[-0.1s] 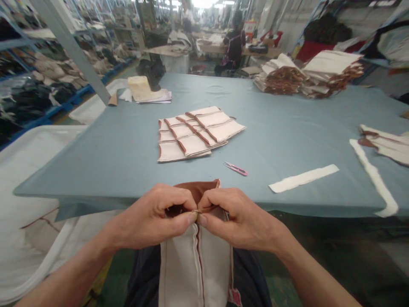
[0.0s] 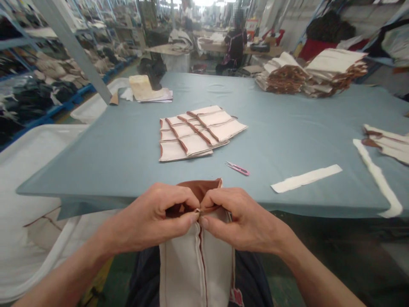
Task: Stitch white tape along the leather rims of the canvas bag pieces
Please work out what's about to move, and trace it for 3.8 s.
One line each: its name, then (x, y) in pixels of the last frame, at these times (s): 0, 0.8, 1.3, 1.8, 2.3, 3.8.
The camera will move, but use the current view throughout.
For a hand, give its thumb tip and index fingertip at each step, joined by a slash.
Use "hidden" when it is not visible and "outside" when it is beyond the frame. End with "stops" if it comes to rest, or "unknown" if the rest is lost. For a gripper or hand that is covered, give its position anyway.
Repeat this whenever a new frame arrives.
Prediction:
canvas bag piece with brown leather rim: (198, 252) (187, 245) (196, 244) (204, 241) (203, 243) (193, 248)
left hand: (190, 212)/(189, 222) (178, 209)/(179, 217) (182, 207)/(177, 221) (183, 209)/(195, 214) (187, 212)/(192, 215) (194, 232)/(183, 240)
right hand: (201, 217)/(207, 222) (191, 214)/(194, 219) (197, 214)/(199, 217) (200, 209)/(203, 216) (206, 215)/(206, 222) (201, 229)/(212, 244)

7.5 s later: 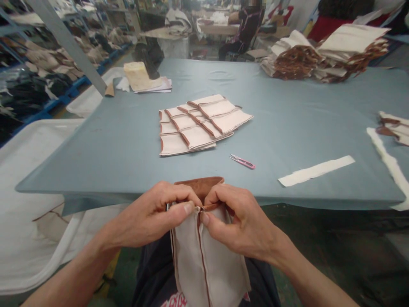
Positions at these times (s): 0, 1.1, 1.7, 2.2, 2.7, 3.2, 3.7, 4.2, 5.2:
canvas bag piece with brown leather rim: (204, 246) (208, 252) (212, 239) (198, 239) (194, 242) (187, 246) (194, 242) (197, 240) (211, 242)
left hand: (195, 204)/(195, 223) (190, 213)/(195, 224) (198, 197)/(204, 211) (190, 203)/(197, 212) (184, 207)/(188, 213) (188, 208)/(185, 219) (194, 212)/(193, 225) (199, 215)/(195, 224) (205, 202)/(207, 205)
right hand: (205, 213)/(211, 219) (205, 212)/(208, 213) (208, 202)/(211, 203) (200, 208)/(207, 212) (201, 211)/(203, 216) (196, 219)/(201, 221) (204, 211)/(207, 217) (205, 209)/(213, 216) (216, 207)/(221, 215)

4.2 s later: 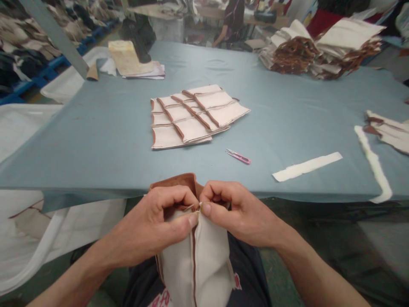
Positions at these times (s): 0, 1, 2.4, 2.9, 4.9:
canvas bag piece with brown leather rim: (193, 242) (208, 244) (208, 245) (205, 248) (197, 249)
left hand: (194, 214)/(191, 224) (201, 201)/(203, 204) (198, 212)/(205, 217) (203, 212)/(202, 224) (198, 221)/(196, 232)
right hand: (201, 208)/(210, 216) (214, 206)/(218, 214) (209, 210)/(213, 223) (210, 212)/(212, 223) (204, 220)/(207, 234)

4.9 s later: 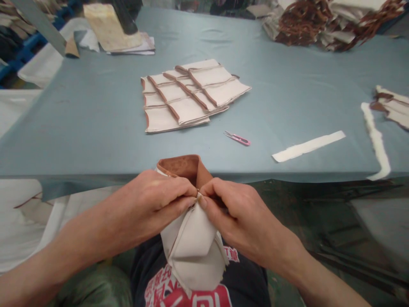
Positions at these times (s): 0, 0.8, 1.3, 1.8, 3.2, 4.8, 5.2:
canvas bag piece with brown leather rim: (193, 225) (188, 228) (186, 224) (185, 222) (185, 226) (179, 227) (182, 228)
left hand: (193, 198)/(192, 210) (180, 201)/(175, 210) (181, 205)/(171, 203) (186, 197)/(178, 204) (182, 196)/(186, 203) unknown
right hand: (199, 198)/(204, 211) (196, 201)/(201, 213) (187, 205)/(193, 215) (187, 202)/(195, 210) (190, 196)/(203, 199) (190, 197)/(190, 211) (192, 194)/(195, 210)

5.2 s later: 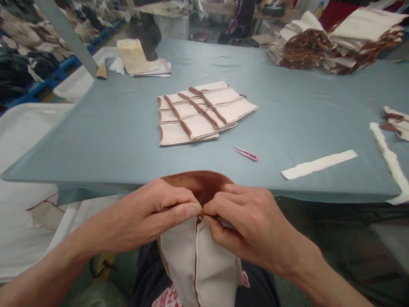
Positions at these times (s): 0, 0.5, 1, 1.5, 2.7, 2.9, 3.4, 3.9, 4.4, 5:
canvas bag piece with brown leather rim: (199, 242) (201, 241) (196, 246) (202, 248) (236, 229) (236, 227) (233, 227) (230, 227) (215, 233) (210, 232)
left hand: (202, 207)/(182, 231) (199, 216)/(188, 233) (202, 217)/(181, 229) (205, 229)/(171, 237) (206, 184)/(212, 198) (229, 202)/(224, 206) (218, 195)/(209, 205) (210, 205)/(201, 216) (208, 210)/(205, 221) (198, 206)/(199, 220)
right hand: (209, 209)/(210, 225) (213, 213)/(214, 229) (209, 218)/(203, 226) (210, 202)/(217, 209) (240, 202)/(248, 207) (239, 197)/(246, 203) (247, 188)/(240, 197) (214, 228)/(228, 206) (209, 216)/(226, 224) (215, 203)/(217, 213)

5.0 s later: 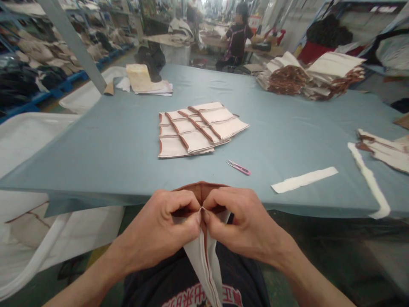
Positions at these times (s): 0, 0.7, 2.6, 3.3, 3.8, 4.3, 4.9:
canvas bag piece with brown leather rim: (203, 240) (201, 243) (224, 238) (219, 218) (240, 213) (260, 209) (264, 200)
flat white tape strip: (305, 180) (305, 180) (305, 180) (305, 180) (305, 180) (312, 174) (317, 173)
left hand: (193, 216)/(193, 229) (203, 216)/(193, 230) (283, 266)/(275, 288) (269, 246)/(268, 258) unknown

